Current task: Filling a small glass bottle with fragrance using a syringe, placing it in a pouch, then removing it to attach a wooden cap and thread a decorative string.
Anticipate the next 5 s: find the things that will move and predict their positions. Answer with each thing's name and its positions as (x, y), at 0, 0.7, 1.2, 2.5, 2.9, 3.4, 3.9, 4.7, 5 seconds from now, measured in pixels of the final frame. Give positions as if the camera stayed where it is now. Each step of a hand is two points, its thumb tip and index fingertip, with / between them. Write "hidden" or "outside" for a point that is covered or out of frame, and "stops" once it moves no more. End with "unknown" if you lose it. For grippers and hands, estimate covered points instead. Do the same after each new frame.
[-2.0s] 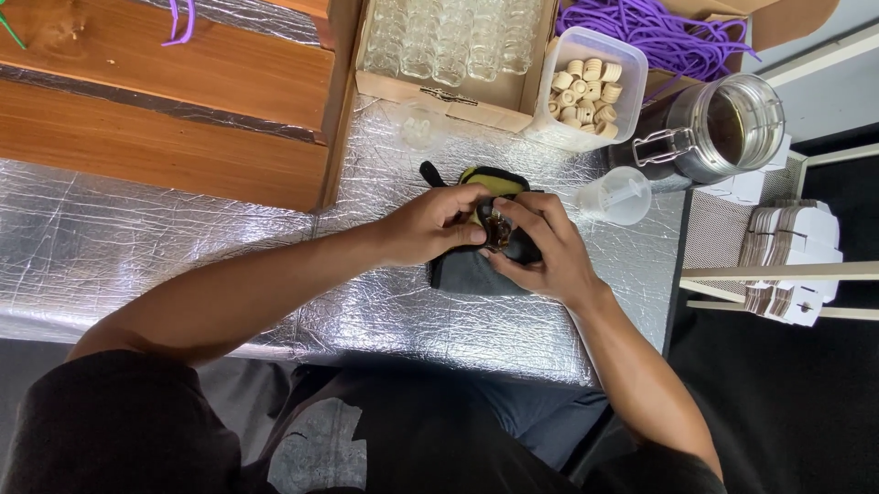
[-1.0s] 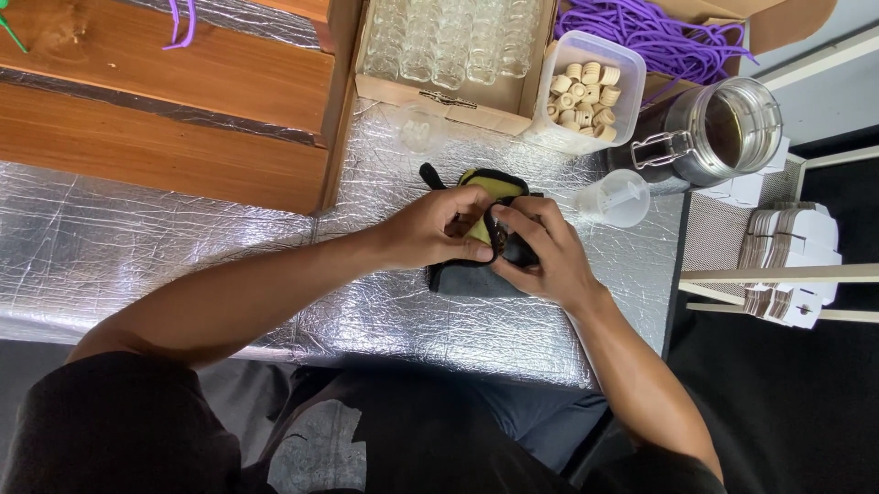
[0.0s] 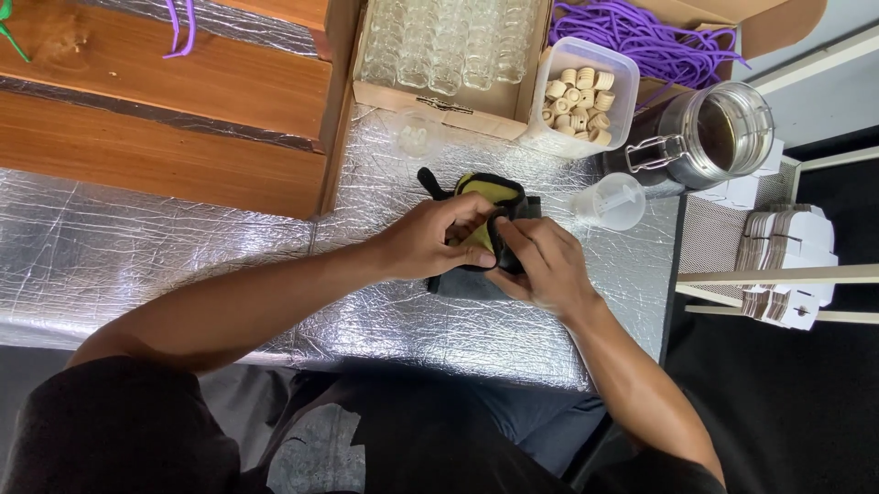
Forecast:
grey and yellow cloth pouch: (478, 242) (478, 263) (477, 265) (472, 267) (474, 253) (475, 267) (474, 268) (477, 255) (472, 264)
left hand: (496, 259)/(497, 225) (491, 252)/(505, 224) (489, 254)/(505, 228) (480, 248)/(506, 218) (482, 236)/(499, 232) (493, 257)/(509, 231) (493, 255)/(505, 230) (494, 236)/(502, 233) (487, 249)/(503, 225)

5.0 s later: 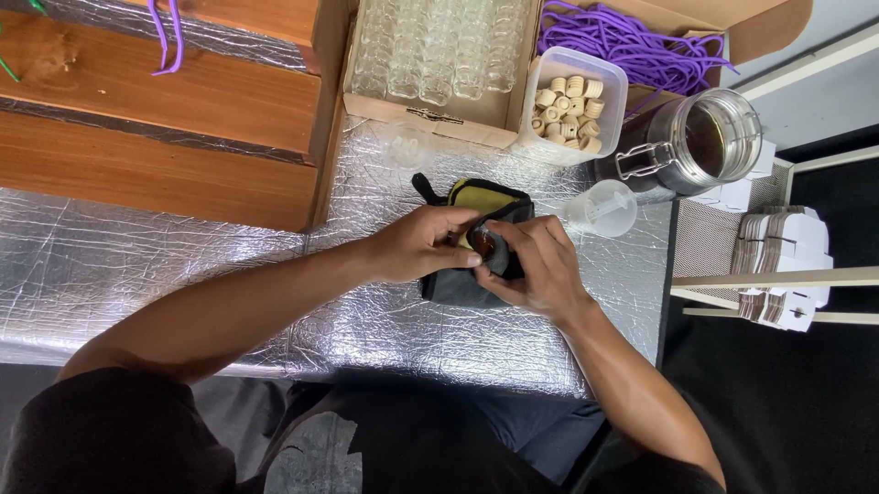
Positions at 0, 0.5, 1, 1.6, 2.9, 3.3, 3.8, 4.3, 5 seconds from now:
grey and yellow cloth pouch: (466, 273) (469, 260) (470, 271) (477, 250) (484, 257) stops
small glass bottle of amber fragrance: (481, 243) (484, 246) (487, 250) (483, 258) (493, 231) (493, 238) (496, 238) (493, 236) (501, 233)
left hand: (480, 259)/(497, 234) (477, 229)/(492, 232) (481, 252)/(507, 226) (479, 270)/(507, 236) (482, 243)/(492, 214) (484, 259)/(494, 225) (481, 234)/(483, 230) (484, 245)/(476, 225) (491, 235)/(486, 222)
right hand: (477, 256)/(489, 224) (475, 257)/(488, 225) (484, 264)/(501, 228) (475, 279)/(489, 233) (517, 232)/(506, 226) (508, 237)/(506, 233) (518, 237)/(508, 231) (515, 235)/(508, 230) (524, 229)/(522, 218)

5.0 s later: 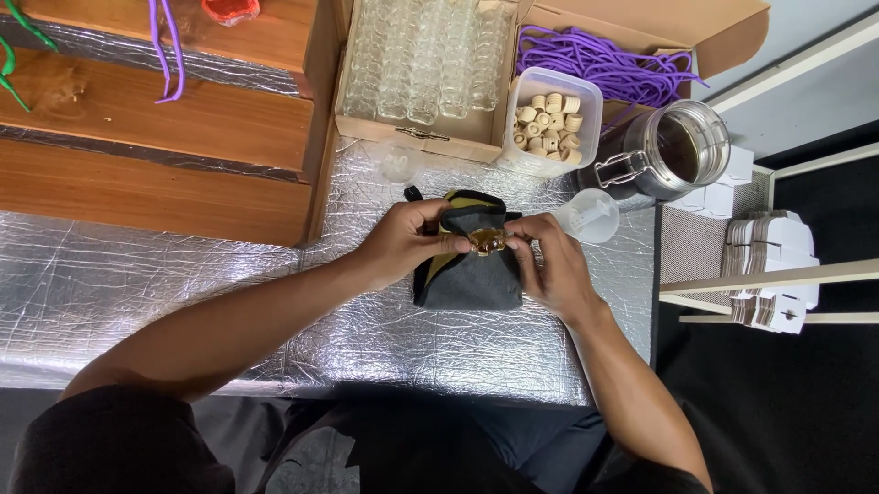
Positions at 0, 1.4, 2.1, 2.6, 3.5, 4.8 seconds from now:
small glass bottle of amber fragrance: (488, 242) (487, 243) (484, 242) (485, 245) (480, 259) (486, 257)
left hand: (477, 243)/(472, 231) (466, 247)/(479, 229) (467, 243)/(484, 228) (470, 251)/(484, 228) (465, 261)/(480, 249) (474, 271)/(481, 244)
right hand: (510, 237)/(508, 226) (501, 247)/(502, 238) (494, 249)/(498, 238) (494, 251)/(497, 243) (487, 263)/(486, 255) (489, 258)/(492, 248)

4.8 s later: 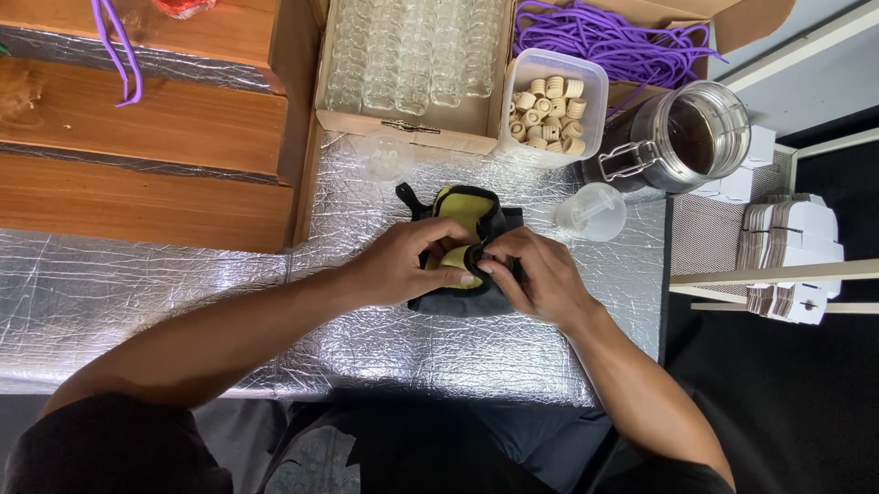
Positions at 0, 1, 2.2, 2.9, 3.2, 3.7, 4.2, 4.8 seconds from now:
grey and yellow cloth pouch: (466, 257) (465, 253) (465, 252) (465, 266) (472, 268) (473, 269) (470, 305) (453, 305)
small glass bottle of amber fragrance: (481, 259) (479, 251) (481, 264) (482, 253) (496, 238) (502, 223) (488, 216) (487, 219)
left hand: (468, 275)/(475, 245) (465, 259)/(476, 245) (461, 267)/(474, 238) (440, 242)/(471, 217) (435, 248)/(475, 231) (455, 283)/(489, 270) (459, 319)/(480, 314) (458, 276)/(478, 251)
right hand: (484, 260)/(487, 250) (488, 256)/(490, 248) (499, 251)/(499, 247) (496, 242)/(499, 239) (516, 233)/(518, 227) (517, 229)/(526, 221) (494, 221)/(503, 215) (485, 237)/(496, 248)

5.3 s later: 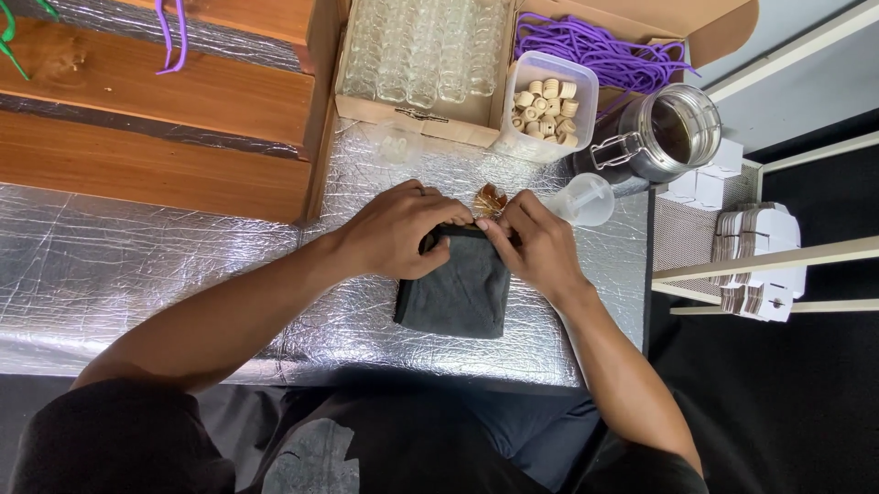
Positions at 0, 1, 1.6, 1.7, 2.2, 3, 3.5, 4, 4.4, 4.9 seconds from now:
grey and yellow cloth pouch: (455, 280) (461, 277) (461, 275) (461, 273) (459, 276) (399, 303) (297, 309) (283, 320) stops
small glass bottle of amber fragrance: (489, 200) (489, 194) (486, 188) (486, 189) (486, 190) (486, 202) (489, 202) (498, 200) (493, 187) (488, 180)
left hand: (448, 241)/(466, 227) (475, 257)/(485, 251) (472, 272)/(482, 261) (475, 284)/(485, 260) (475, 308)/(494, 266) (407, 357)/(446, 294) (302, 339)/(341, 306) (507, 205)/(537, 171) (474, 199)/(509, 171) (475, 188)/(501, 169)
right hand: (481, 220)/(507, 238) (495, 202)/(509, 189) (500, 198)/(500, 177) (500, 199)/(500, 178) (494, 202)/(502, 179) (507, 210)/(501, 201) (509, 210)/(506, 201) (508, 205)/(509, 184) (505, 200)/(506, 175) (505, 194)/(504, 177)

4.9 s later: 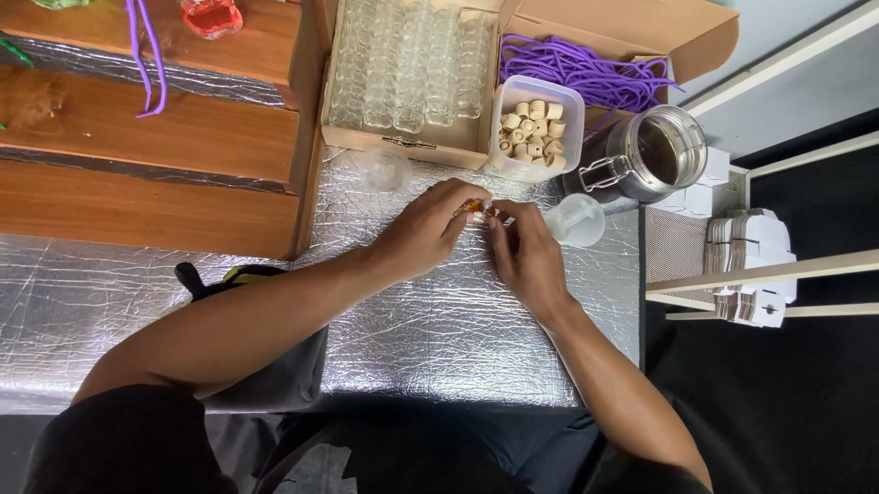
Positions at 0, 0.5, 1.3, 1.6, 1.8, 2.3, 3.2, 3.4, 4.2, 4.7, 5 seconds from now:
small glass bottle of amber fragrance: (478, 209) (494, 217) (481, 214) (466, 306) (480, 278) (475, 297) (473, 193) (471, 302) (484, 239) (476, 215) (472, 283)
left hand: (465, 217)/(490, 197) (490, 220)/(513, 190) (472, 212)/(498, 188) (469, 305)/(498, 300) (476, 273)/(508, 264) (477, 292)/(502, 278) (468, 194)/(480, 166) (474, 299)/(502, 288) (476, 235)/(497, 218) (470, 213)/(489, 192) (467, 276)/(492, 267)
right hand: (495, 220)/(494, 203) (519, 225)/(516, 206) (515, 225)/(509, 214) (511, 224)/(505, 213) (504, 226)/(502, 212) (504, 226)/(502, 212) (506, 225)/(502, 213) (504, 224)/(501, 213) (530, 223)/(521, 214) (536, 222)/(529, 211) (536, 134)/(534, 127)

